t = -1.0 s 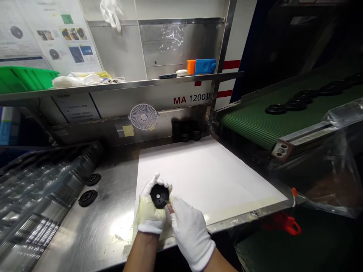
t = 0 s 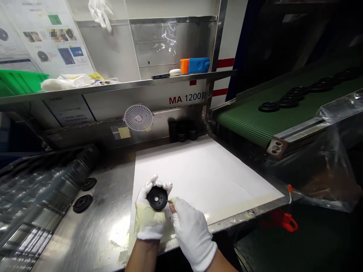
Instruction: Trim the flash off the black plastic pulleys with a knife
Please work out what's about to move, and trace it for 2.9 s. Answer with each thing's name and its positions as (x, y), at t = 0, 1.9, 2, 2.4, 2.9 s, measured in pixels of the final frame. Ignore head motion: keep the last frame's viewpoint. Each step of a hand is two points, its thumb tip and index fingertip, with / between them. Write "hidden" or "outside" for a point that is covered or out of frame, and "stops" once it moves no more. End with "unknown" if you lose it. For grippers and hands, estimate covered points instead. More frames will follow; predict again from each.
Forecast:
utility knife: (170, 202) hidden hidden (211, 229) (215, 225)
black plastic pulley: (157, 198) (173, 210) (169, 216) (149, 235) (151, 235)
left hand: (153, 184)/(154, 177) (166, 192)/(176, 190) (162, 198)/(172, 195) (153, 209)/(163, 213) (150, 209)/(166, 217)

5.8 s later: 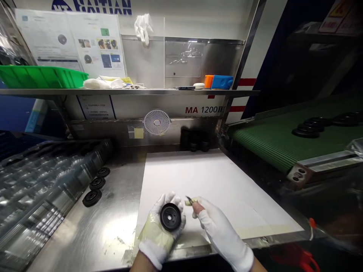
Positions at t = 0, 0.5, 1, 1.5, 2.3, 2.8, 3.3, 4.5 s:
utility knife: (191, 201) (181, 207) (174, 217) (174, 215) (177, 214) (177, 214) (178, 215) (179, 219)
black plastic pulley: (171, 217) (169, 211) (167, 208) (166, 205) (166, 211) stops
left hand: (169, 197)/(172, 194) (171, 191)/(170, 190) (169, 192)/(165, 187) (164, 192)/(163, 184) (165, 196)/(168, 187) stops
right hand: (193, 205)/(193, 218) (186, 212)/(185, 218) (181, 217)/(181, 225) (179, 218)/(177, 222) (181, 218)/(179, 223) (180, 219)/(179, 226) (181, 222)/(179, 225) (182, 223)/(179, 226)

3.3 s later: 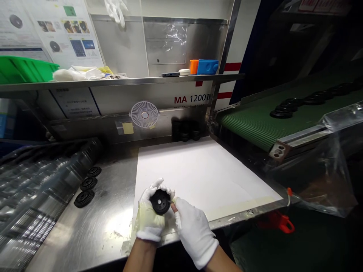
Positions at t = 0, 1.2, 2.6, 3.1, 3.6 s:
utility knife: (171, 202) (172, 207) (172, 209) stops
right hand: (174, 209)/(173, 212) (175, 210)/(173, 213) (177, 213)/(174, 218) (177, 216)/(177, 225) (176, 217)/(175, 222)

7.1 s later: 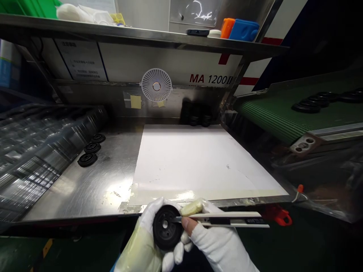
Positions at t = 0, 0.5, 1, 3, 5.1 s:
utility knife: (222, 220) (220, 221) (222, 221) (220, 217) (303, 93)
black plastic pulley: (167, 227) (168, 229) (170, 227) (177, 231) (90, 150)
left hand: (160, 197)/(185, 229) (165, 197)/(187, 220) (168, 197)/(186, 219) (188, 221)/(189, 229) unknown
right hand: (184, 220)/(181, 231) (185, 221)/(183, 236) (181, 222)/(185, 223) (198, 216)/(192, 228) (288, 104)/(308, 88)

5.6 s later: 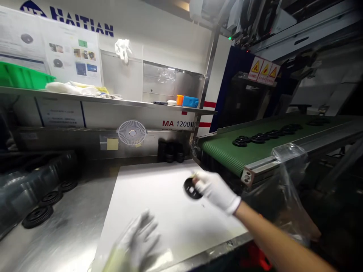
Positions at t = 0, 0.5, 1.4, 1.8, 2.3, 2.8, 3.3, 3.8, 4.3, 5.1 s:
utility knife: (194, 175) (159, 239) (145, 258) (144, 255) (144, 255) (145, 251) (146, 252) (147, 254) (141, 266) (147, 263)
black plastic pulley: (193, 188) (133, 255) (135, 251) (134, 246) (132, 252) (130, 252) (134, 253) (135, 253) (133, 252) (136, 253)
left hand: (141, 217)/(145, 212) (136, 234)/(138, 222) (136, 231)/(140, 216) (134, 222)/(133, 218) (131, 226)/(133, 219) (129, 231)/(135, 219) (131, 230)/(137, 217) (131, 233)/(138, 217) (130, 232)/(135, 217) (135, 226)/(137, 220)
right hand: (197, 179)/(192, 180) (163, 240)/(161, 254) (151, 257)/(146, 264) (147, 258)/(145, 266) (150, 260)/(145, 264) (151, 260)/(146, 264) (153, 261)/(149, 264) (153, 261)/(149, 269) (148, 270)/outside (155, 268)/outside

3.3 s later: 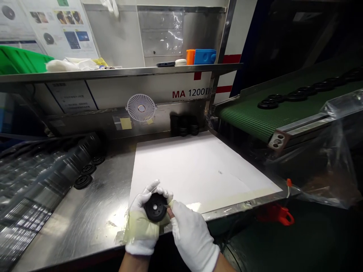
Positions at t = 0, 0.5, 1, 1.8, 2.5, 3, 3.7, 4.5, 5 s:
utility knife: (167, 206) (168, 208) (164, 216) (169, 214) (166, 217) (168, 216) (165, 224) hidden hidden
black plastic pulley: (156, 207) (157, 207) (156, 206) (159, 207) (160, 206) (160, 206) (156, 207) (167, 207) (186, 225)
left hand: (151, 191)/(156, 181) (152, 193)/(157, 181) (151, 193)/(154, 182) (155, 188)/(156, 184) (156, 187)/(157, 182) (155, 188)/(157, 183) (151, 191)/(154, 184) (163, 188)/(166, 177) (181, 194)/(190, 193)
right hand: (174, 212)/(170, 215) (174, 213)/(171, 218) (170, 218)/(168, 225) (176, 217)/(172, 221) (173, 222)/(171, 226) (175, 220)/(173, 226) (172, 224)/(172, 236) unknown

